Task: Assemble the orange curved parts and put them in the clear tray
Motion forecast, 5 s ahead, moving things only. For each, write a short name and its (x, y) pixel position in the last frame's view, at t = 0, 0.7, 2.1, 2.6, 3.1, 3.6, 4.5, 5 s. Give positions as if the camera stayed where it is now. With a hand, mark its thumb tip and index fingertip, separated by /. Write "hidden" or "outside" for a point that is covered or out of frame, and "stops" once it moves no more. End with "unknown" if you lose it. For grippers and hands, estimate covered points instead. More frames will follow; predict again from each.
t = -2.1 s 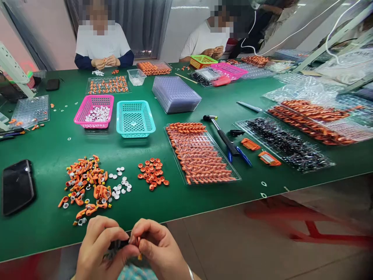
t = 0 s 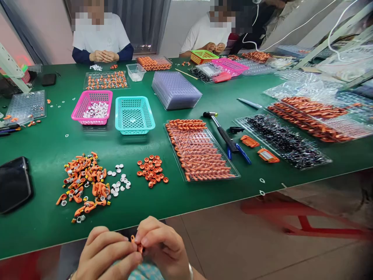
orange curved plastic part: (137, 244) (139, 231) (140, 240) (139, 243) (137, 237) (135, 235) stops
left hand: (133, 255)/(140, 254) (134, 236)/(136, 235) (135, 240)/(137, 242) (138, 240)/(140, 233) (129, 236)/(136, 234) (127, 235)/(136, 232) (134, 238)/(135, 236) (136, 237)/(136, 256)
right hand: (143, 249)/(140, 248) (144, 232)/(142, 224) (133, 248)/(141, 237) (132, 246)/(137, 242) (135, 252)/(136, 238) (136, 241)/(134, 235) (138, 241)/(134, 239) (140, 238)/(136, 239)

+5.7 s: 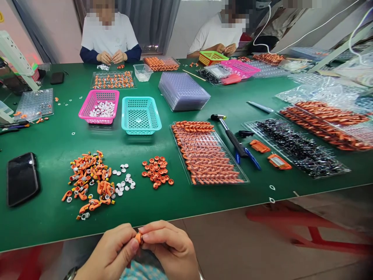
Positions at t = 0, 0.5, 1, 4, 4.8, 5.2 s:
orange curved plastic part: (139, 238) (138, 239) (138, 241) (144, 232) (139, 225) (141, 227)
left hand: (141, 238)/(134, 261) (139, 242)/(135, 263) (139, 245)/(138, 260) (144, 224)/(148, 247) (142, 225)/(142, 246) (144, 226)/(141, 250)
right hand: (142, 240)/(142, 243) (142, 240)/(142, 243) (143, 242)/(140, 246) (146, 230)/(140, 227) (145, 226)/(139, 220) (146, 228)/(143, 222)

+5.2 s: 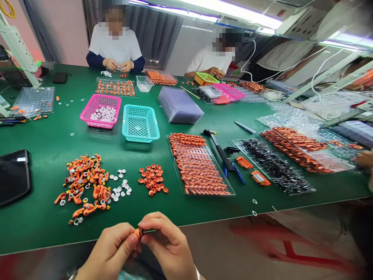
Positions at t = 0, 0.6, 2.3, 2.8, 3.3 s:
orange curved plastic part: (138, 233) (138, 237) hidden hidden (137, 254)
right hand: (142, 235)/(140, 229) (141, 240)/(139, 238) unknown

